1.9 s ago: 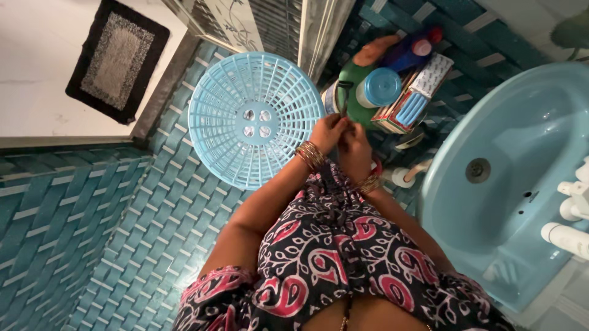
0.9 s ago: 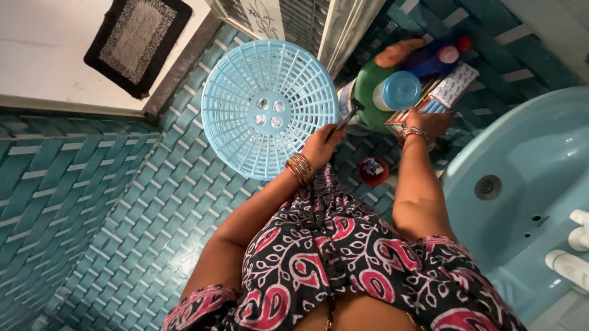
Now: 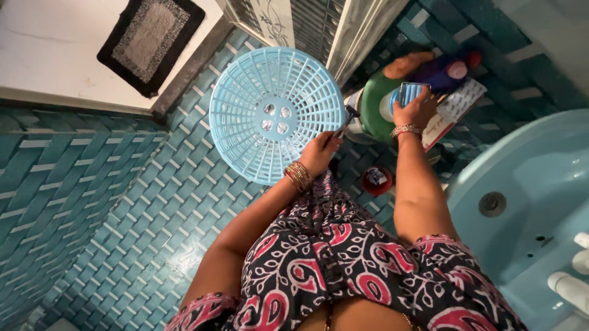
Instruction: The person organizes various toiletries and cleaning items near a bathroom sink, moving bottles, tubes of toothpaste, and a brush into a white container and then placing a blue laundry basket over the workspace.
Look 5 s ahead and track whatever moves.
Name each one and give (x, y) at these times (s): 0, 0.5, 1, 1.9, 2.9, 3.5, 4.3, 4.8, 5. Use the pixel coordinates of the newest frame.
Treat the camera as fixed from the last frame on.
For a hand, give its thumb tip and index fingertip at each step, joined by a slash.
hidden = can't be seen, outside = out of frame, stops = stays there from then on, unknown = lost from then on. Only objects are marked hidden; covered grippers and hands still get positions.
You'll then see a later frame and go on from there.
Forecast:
black razor: (345, 123) (346, 121) (345, 123) (368, 122) (413, 122) (423, 124) (434, 124) stops
small blue ribbed pack: (413, 95) (416, 94) (412, 97) (433, 117) stops
left hand: (336, 143)/(337, 137) (336, 143)/(336, 134) (339, 143)/(341, 134) (363, 134)/(368, 133) (374, 152)/(380, 146) stops
right hand: (395, 102)/(424, 84) (395, 101)/(427, 89) (392, 109)/(425, 90) (375, 137)/(375, 138) (424, 126)/(422, 130) (421, 124)/(421, 126) (418, 124)/(420, 127) (425, 127)/(429, 129) (421, 128)/(426, 130)

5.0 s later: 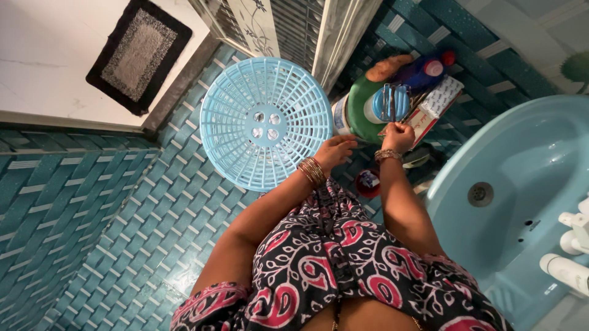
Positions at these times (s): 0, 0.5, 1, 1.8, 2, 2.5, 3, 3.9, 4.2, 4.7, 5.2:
black razor: (386, 103) (387, 101) (389, 101) (391, 104) (379, 115) stops
left hand: (349, 142)/(355, 138) (348, 143)/(353, 138) (349, 142)/(354, 138) (356, 143)/(361, 140) (359, 145)/(364, 141) (359, 146)/(365, 141) (356, 148)/(361, 143) (355, 154)/(361, 150) (355, 153)/(361, 150) (344, 150)/(346, 145) (251, 154)/(222, 150)
right hand: (392, 120)/(396, 122) (386, 121)/(391, 124) (388, 121)/(395, 120) (395, 131)/(400, 131) (402, 135)/(403, 136) (415, 145)/(416, 142) (381, 135)/(383, 134) (369, 134)/(374, 132) (369, 131)/(374, 129) (355, 138)/(357, 136) (308, 157)/(320, 147)

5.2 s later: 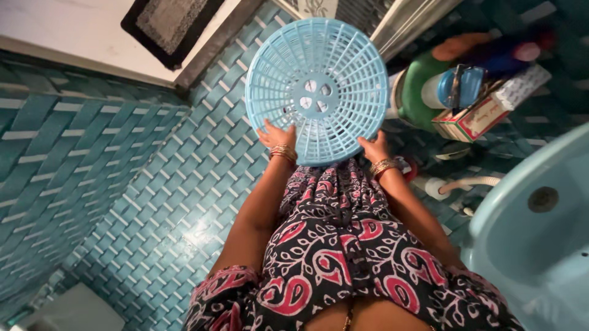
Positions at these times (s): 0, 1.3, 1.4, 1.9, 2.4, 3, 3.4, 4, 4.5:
light blue laundry basket: (316, 95) (294, 95) (293, 96) (292, 92) (294, 92) (296, 94) (260, 68) stops
left hand: (294, 125)/(264, 117) (260, 130)/(243, 130) (260, 131)/(242, 130) (259, 137)/(241, 134) (287, 154)/(266, 137) (324, 180)/(328, 161) (328, 189)/(335, 166) (341, 209)/(361, 197) (364, 185)/(373, 173)
right hand: (356, 135)/(370, 125) (332, 152)/(344, 142) (332, 151)/(342, 141) (336, 136)/(341, 123) (345, 136)/(345, 126) (336, 202)/(339, 203) (336, 205)/(337, 206) (370, 210)/(369, 220) (368, 192)/(367, 193)

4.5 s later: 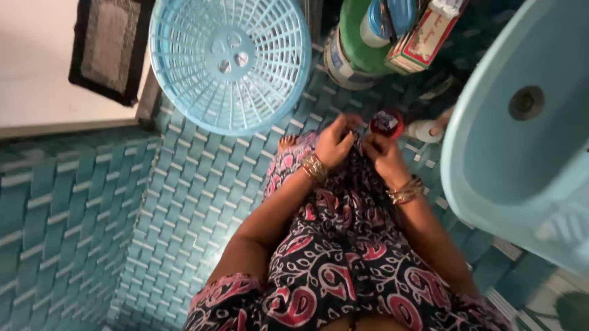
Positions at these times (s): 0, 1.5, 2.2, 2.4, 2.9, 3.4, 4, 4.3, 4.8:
red plastic bowl: (387, 124) (387, 124) (387, 124) (380, 123) (383, 119) (373, 109) (356, 100) (361, 105) (357, 99)
left hand: (353, 136)/(357, 119) (350, 128)/(357, 111) (346, 122)/(350, 110) (343, 120)/(347, 108) (343, 123)/(345, 111) (343, 122)/(345, 110) (334, 112)/(333, 91) (336, 100)/(336, 92) (342, 103)/(341, 96)
right hand: (363, 143)/(362, 145) (365, 126)/(362, 127) (365, 136)/(368, 134) (369, 134)/(374, 132) (371, 130)/(373, 129) (370, 126)/(375, 125) (370, 120)/(375, 113) (376, 123)/(384, 117) (359, 114)/(361, 103)

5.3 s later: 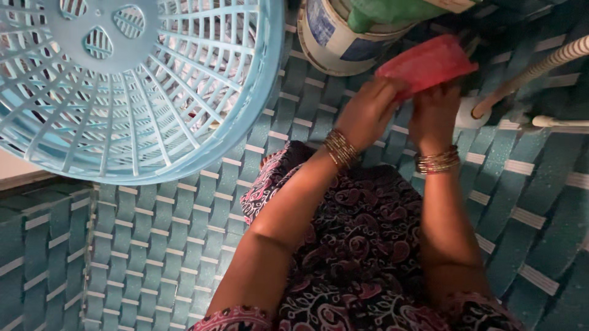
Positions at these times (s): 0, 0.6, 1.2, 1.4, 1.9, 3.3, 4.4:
red plastic bowl: (426, 67) (445, 69) (443, 68) (442, 68) (425, 77) (447, 50) (432, 34)
left hand: (396, 104)/(404, 86) (400, 110)/(421, 96) (404, 110)/(419, 95) (402, 110)/(417, 95) (383, 94)/(384, 74) (366, 91)/(368, 71) (369, 92)/(372, 73)
right hand: (413, 97)/(411, 78) (422, 98)/(431, 79) (426, 94)/(430, 80) (428, 94)/(433, 74) (460, 91)/(457, 73) (477, 76)/(474, 72) (451, 80)/(466, 56)

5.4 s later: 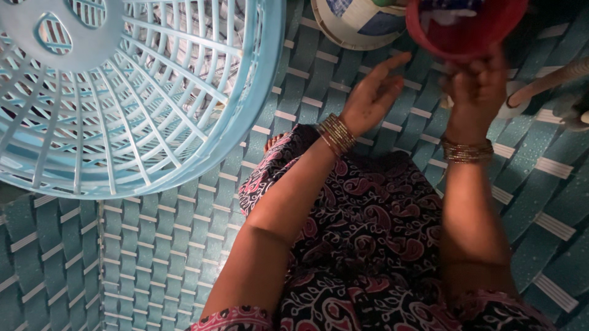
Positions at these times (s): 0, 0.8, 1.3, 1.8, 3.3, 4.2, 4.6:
red plastic bowl: (466, 20) (467, 28) (452, 54) (378, 93) (405, 74) (499, 38) (519, 28)
left hand: (399, 86)/(404, 54) (392, 85)/(399, 58) (380, 85)/(377, 58) (384, 99)/(384, 81) (379, 120)/(381, 99) (389, 118)/(399, 93) (391, 119)/(403, 93)
right hand: (455, 78)/(490, 48) (450, 77)/(470, 63) (450, 106)/(465, 101) (386, 126)/(396, 117) (390, 94)/(404, 93) (478, 35)/(493, 37) (496, 42)/(509, 47)

